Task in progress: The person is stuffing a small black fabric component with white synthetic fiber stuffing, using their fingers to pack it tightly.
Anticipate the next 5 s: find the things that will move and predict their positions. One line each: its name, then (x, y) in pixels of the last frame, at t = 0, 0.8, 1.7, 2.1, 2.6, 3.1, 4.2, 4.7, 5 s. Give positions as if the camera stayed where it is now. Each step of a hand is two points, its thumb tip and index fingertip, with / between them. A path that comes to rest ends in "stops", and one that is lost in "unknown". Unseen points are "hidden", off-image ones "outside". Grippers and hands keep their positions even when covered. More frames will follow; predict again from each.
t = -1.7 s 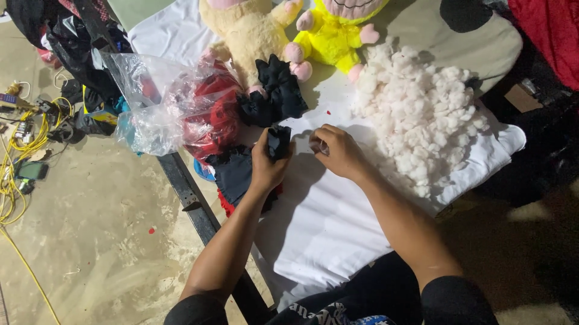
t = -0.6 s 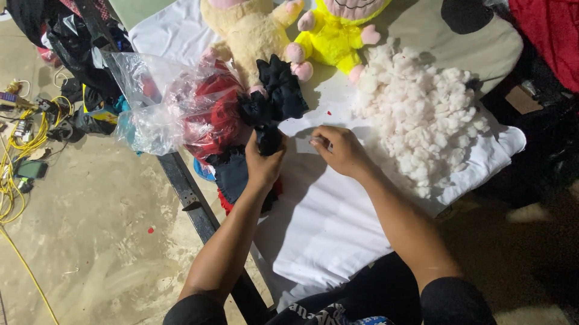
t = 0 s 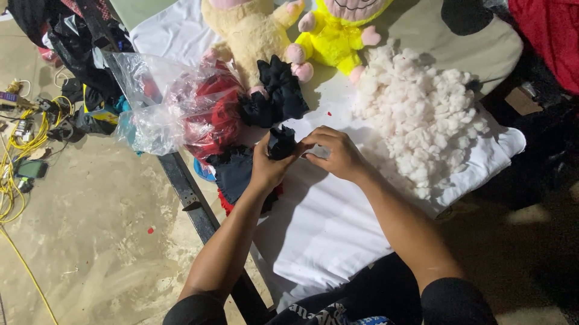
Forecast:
right hand: (306, 154)/(300, 143) (304, 152)/(306, 150) (313, 135)/(312, 138) (308, 142)/(316, 150) (310, 140)/(305, 143) (306, 150)/(311, 149) (304, 148)/(306, 146) (305, 144)/(302, 140) (303, 148)/(301, 147)

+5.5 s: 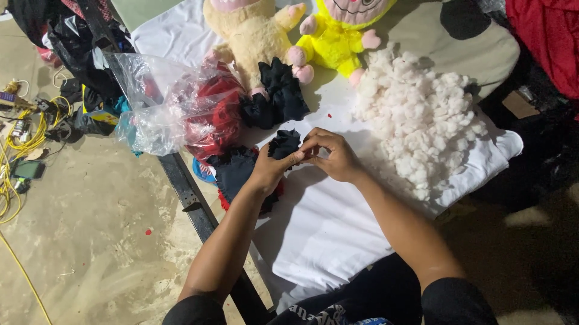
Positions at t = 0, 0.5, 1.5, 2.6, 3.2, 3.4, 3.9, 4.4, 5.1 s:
small black fabric piece: (284, 144) (284, 142) (295, 151) (295, 150) (299, 155) (299, 157) (291, 147) (295, 148) (294, 151)
left hand: (307, 152)/(299, 144) (305, 149)/(295, 145) (302, 166)/(299, 137) (304, 165)/(300, 139) (305, 168)/(304, 141) (304, 169)/(305, 143) (300, 161)/(293, 137) (305, 157)/(301, 137) (300, 165)/(300, 141)
right hand: (300, 159)/(299, 151) (309, 140)/(308, 146) (298, 149)/(299, 150) (302, 150)/(293, 144) (300, 150)/(305, 149) (296, 152)/(306, 153) (300, 154)/(297, 143) (311, 150)/(295, 131) (306, 148)/(309, 151)

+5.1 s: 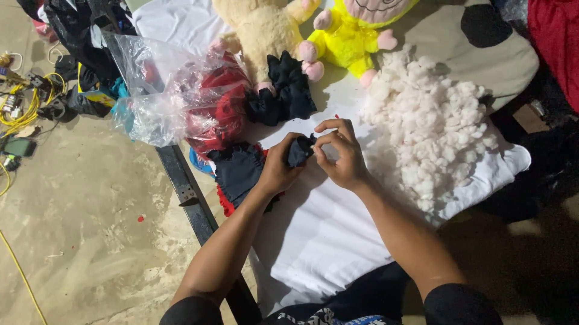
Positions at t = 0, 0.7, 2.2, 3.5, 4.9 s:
right hand: (314, 148)/(316, 151) (321, 149)/(310, 143) (307, 153)/(313, 153) (307, 160)/(321, 155) (317, 158)/(325, 166)

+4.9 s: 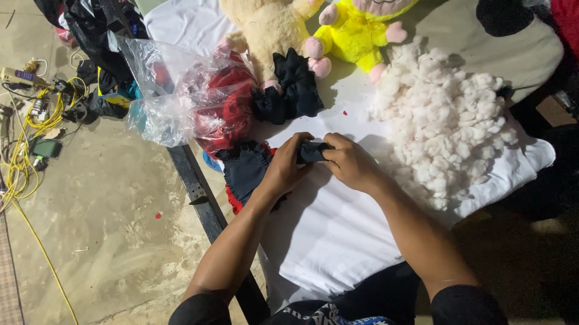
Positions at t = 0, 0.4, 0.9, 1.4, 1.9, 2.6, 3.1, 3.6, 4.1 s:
small black fabric piece: (312, 152) (311, 156) (311, 151) (308, 148) (307, 146) (327, 145) (296, 135) (287, 140) (296, 143)
left hand: (311, 164)/(313, 135) (312, 169)/(316, 139) (313, 164)/(312, 132) (314, 160)/(311, 133) (312, 157)/(303, 132) (315, 153)/(317, 132) (298, 149)/(288, 127) (300, 146)/(288, 131) (308, 153)/(296, 133)
right hand: (322, 158)/(330, 167) (324, 160)/(317, 164) (322, 155)/(320, 157) (325, 149)/(310, 144) (328, 152)/(319, 137) (258, 268)/(229, 273) (276, 190)/(285, 183) (326, 157)/(329, 139) (323, 149)/(331, 152)

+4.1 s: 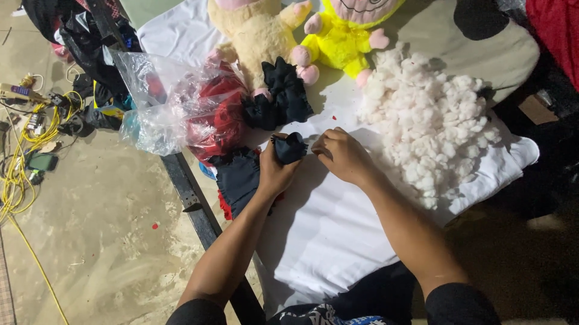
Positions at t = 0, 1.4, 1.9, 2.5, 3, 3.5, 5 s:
right hand: (316, 153)/(324, 155) (329, 128)/(327, 126) (326, 125)/(327, 142) (317, 137)/(312, 137) (318, 143)/(314, 142) (321, 135)/(312, 133) (323, 142)/(311, 140)

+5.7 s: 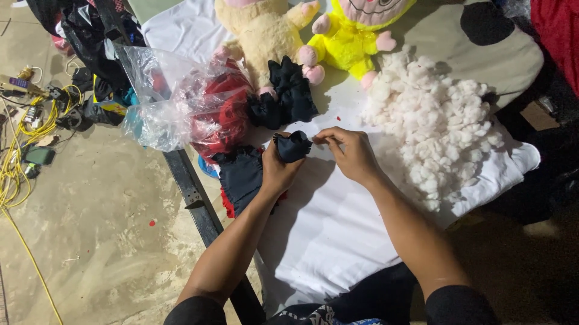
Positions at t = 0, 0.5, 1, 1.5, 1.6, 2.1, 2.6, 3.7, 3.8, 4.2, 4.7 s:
small black fabric piece: (293, 147) (293, 147) (296, 145) (307, 151) (307, 149) (306, 149) (301, 147) (314, 169) (308, 166) stops
left hand: (304, 157)/(294, 139) (304, 157)/(295, 139) (311, 155)/(293, 134) (315, 163)/(306, 140) (314, 161)/(305, 139) (317, 162)/(308, 138) (290, 140)/(302, 136) (307, 154)/(322, 148) (296, 149)/(315, 141) (303, 151)/(321, 145) (291, 145)/(313, 140)
right hand: (328, 140)/(317, 138) (319, 143)/(319, 149) (319, 137)/(316, 135) (323, 137)/(334, 137) (321, 137)/(332, 139) (310, 146)/(315, 151) (306, 156)/(307, 144) (314, 178)/(332, 183) (309, 173)/(327, 182) (313, 181)/(333, 184) (303, 189)/(329, 181)

